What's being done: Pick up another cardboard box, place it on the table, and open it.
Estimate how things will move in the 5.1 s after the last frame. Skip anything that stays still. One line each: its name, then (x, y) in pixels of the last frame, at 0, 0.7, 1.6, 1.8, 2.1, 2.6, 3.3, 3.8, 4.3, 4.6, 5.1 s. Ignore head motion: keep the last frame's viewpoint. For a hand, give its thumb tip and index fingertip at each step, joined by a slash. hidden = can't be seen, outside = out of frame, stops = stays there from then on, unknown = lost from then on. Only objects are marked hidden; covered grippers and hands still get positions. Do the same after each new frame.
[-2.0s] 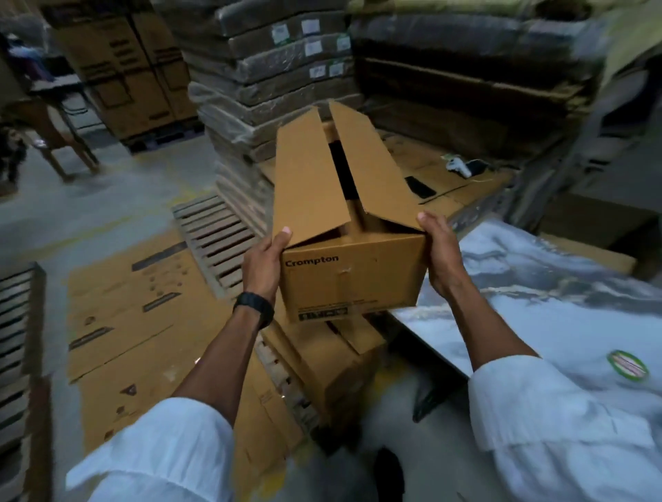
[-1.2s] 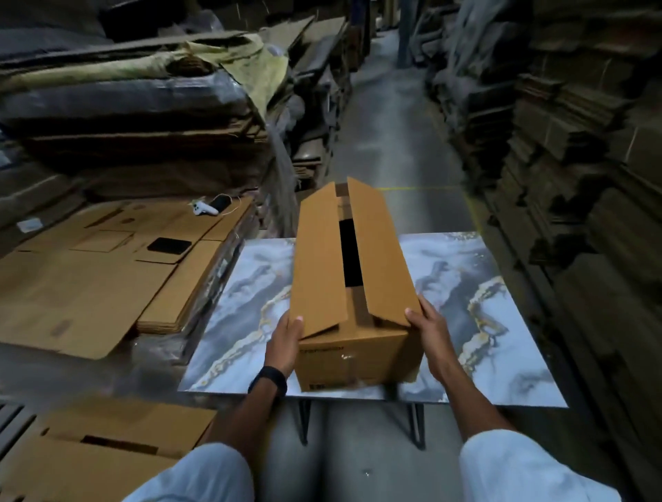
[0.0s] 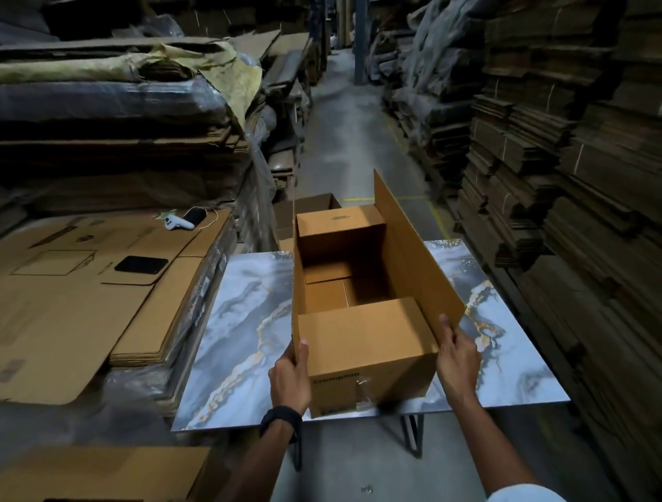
Crompton ceiling fan cardboard box: (362, 311) (388, 304) (418, 308) (409, 301) (411, 300) (406, 299) (398, 302) (402, 297) (406, 297) (402, 296) (401, 292)
left hand: (302, 340)/(304, 358) (298, 357)/(299, 336) (291, 285)/(277, 291) (301, 266)/(302, 278) (367, 299)/(366, 302) (314, 279)/(298, 278) (307, 282)/(309, 283) (305, 275)/(308, 279) (304, 263)/(303, 260) (266, 331)/(275, 327) (296, 372)/(303, 363)
right hand: (445, 317)/(433, 339) (352, 316)/(344, 301) (417, 306)/(403, 288) (426, 314)/(415, 294) (422, 309)/(414, 289) (421, 302)/(412, 286) (437, 290)/(448, 282) (526, 247)/(524, 250) (529, 236)/(521, 233) (541, 331)/(532, 322) (530, 364)/(516, 336)

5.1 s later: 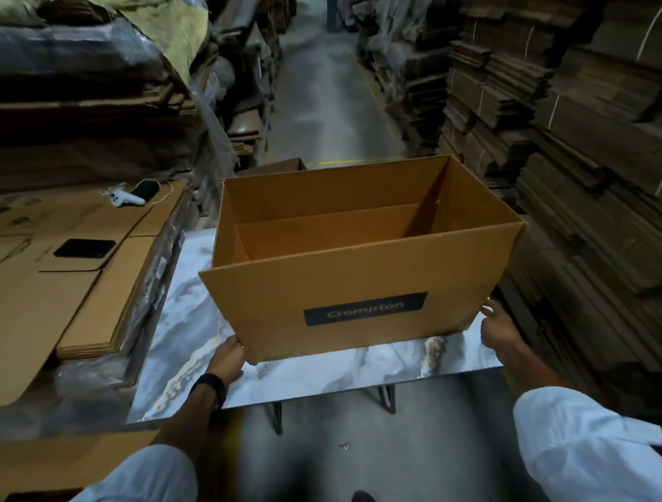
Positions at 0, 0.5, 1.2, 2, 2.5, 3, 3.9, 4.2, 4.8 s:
Crompton ceiling fan cardboard box: (360, 267) (338, 235) (315, 243) (319, 280) (322, 277) (325, 275) (314, 285) stops
left hand: (248, 358)/(256, 348) (210, 316)/(200, 286) (127, 180)/(138, 189) (150, 230)/(152, 217) (172, 241)/(171, 249) (116, 258)/(120, 256) (297, 260)/(284, 225) stops
right hand: (489, 332)/(477, 305) (472, 290)/(470, 266) (481, 174)/(476, 161) (390, 214)/(393, 215) (302, 235)/(299, 232) (304, 234)/(300, 227) (397, 220)/(407, 210) (408, 214)/(409, 216) (400, 218)/(401, 219)

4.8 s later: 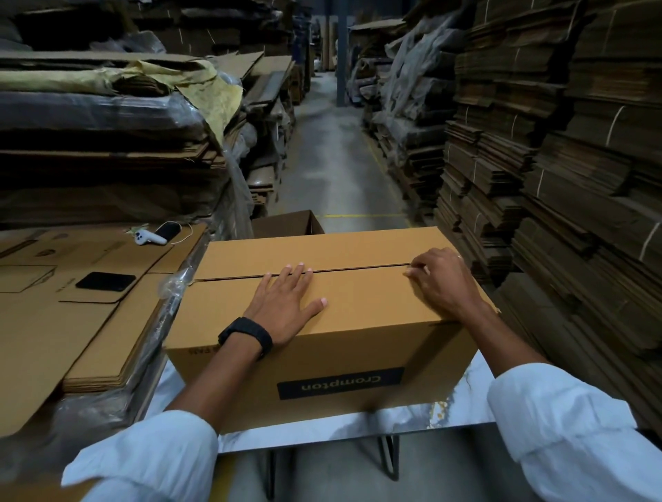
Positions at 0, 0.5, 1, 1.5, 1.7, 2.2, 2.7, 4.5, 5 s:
Crompton ceiling fan cardboard box: (331, 323) (331, 324) (330, 324) (328, 323) (329, 322) (332, 322) (334, 323) (343, 296) (337, 279)
left hand: (323, 297)/(309, 266) (322, 297)/(309, 266) (322, 298)/(309, 266) (326, 297)/(310, 266) (325, 296)/(310, 264) (323, 297)/(310, 265) (324, 300)/(308, 265) (295, 332)/(284, 337) (320, 281)/(295, 300)
right hand: (413, 265)/(414, 267) (428, 255)/(429, 262) (413, 260)/(420, 257) (510, 256)/(511, 252) (522, 267)/(517, 264) (536, 262)/(545, 256) (345, 304)/(355, 258) (372, 180)/(367, 165) unknown

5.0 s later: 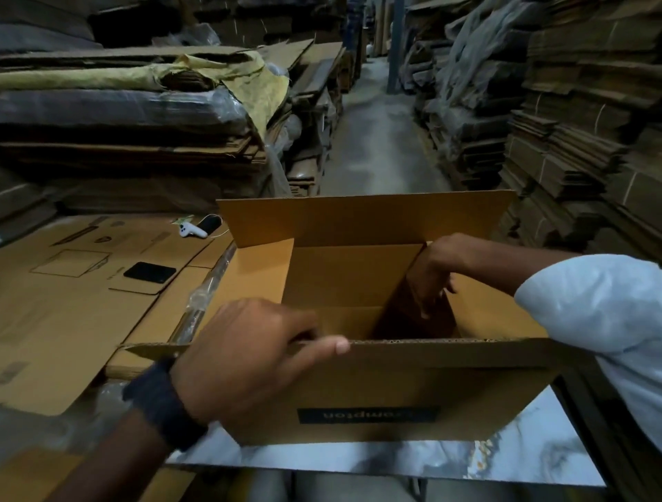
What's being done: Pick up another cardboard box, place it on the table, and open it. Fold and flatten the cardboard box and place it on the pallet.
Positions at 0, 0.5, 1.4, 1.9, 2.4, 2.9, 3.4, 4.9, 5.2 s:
Crompton ceiling fan cardboard box: (367, 331) (364, 334) (346, 326) (334, 327) (324, 317) (334, 347) (326, 352) outside outside
left hand: (344, 341)/(315, 347) (284, 312)/(279, 312) (196, 259)/(218, 229) (190, 275)/(208, 249) (235, 303)/(249, 276) (221, 318)/(224, 318) (221, 380)/(219, 372) unknown

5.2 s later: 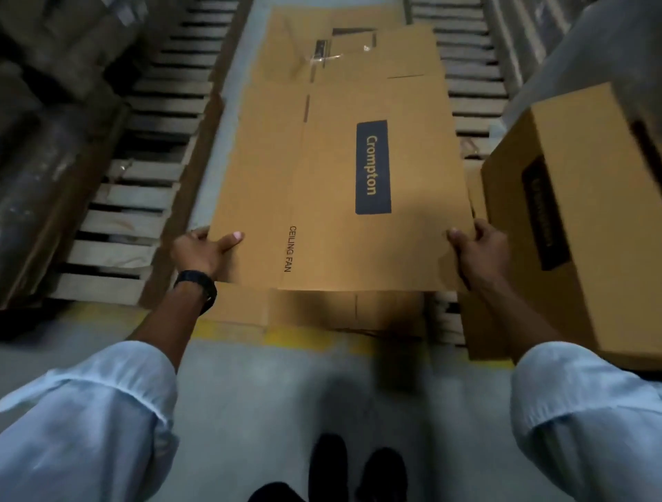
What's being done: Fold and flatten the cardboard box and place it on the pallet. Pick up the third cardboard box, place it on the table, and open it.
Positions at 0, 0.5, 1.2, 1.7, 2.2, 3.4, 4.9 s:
Crompton ceiling fan cardboard box: (341, 171) (341, 248) (354, 243) (354, 243) (354, 243) (354, 243) hidden
Crompton cardboard box with loose flaps: (579, 228) (579, 228) (579, 228) (579, 228) (607, 232) outside hidden
left hand: (243, 233)/(212, 233) (282, 289)/(262, 287) (304, 269)/(299, 264) (635, 124)/(613, 125) outside/(600, 272) unknown
right hand: (450, 229)/(456, 228) (397, 292)/(402, 288) (406, 265)/(409, 259) outside outside unknown

